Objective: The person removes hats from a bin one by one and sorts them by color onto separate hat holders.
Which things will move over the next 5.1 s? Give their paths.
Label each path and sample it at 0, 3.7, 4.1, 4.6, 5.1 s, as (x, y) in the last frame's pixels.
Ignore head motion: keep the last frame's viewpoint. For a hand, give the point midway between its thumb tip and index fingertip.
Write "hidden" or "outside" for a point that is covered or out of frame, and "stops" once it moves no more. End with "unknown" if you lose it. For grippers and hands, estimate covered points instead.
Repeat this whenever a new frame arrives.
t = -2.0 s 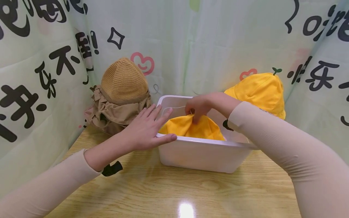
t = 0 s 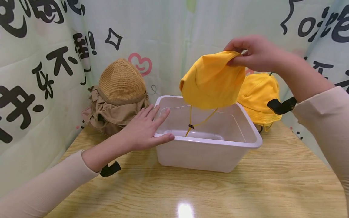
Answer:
yellow bucket hat with green sprout: (213, 81) (284, 51) (281, 52) (277, 57) (275, 57)
right hand: (229, 63) (306, 32) (300, 32) (295, 36) (290, 36)

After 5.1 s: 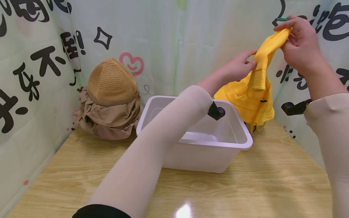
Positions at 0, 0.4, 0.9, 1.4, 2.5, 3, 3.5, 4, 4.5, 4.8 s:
yellow bucket hat with green sprout: (266, 56) (271, 56) (267, 54) (270, 52) (255, 80) (253, 86) (255, 85) (251, 90) (256, 91) (255, 93)
left hand: (262, 59) (267, 60) (264, 57) (264, 52) (243, 75) (240, 80) (243, 80) (239, 87) (255, 83) (252, 86)
right hand: (281, 35) (284, 30) (278, 44) (282, 46) (277, 73) (274, 79) (276, 79) (271, 83) (265, 65) (263, 69)

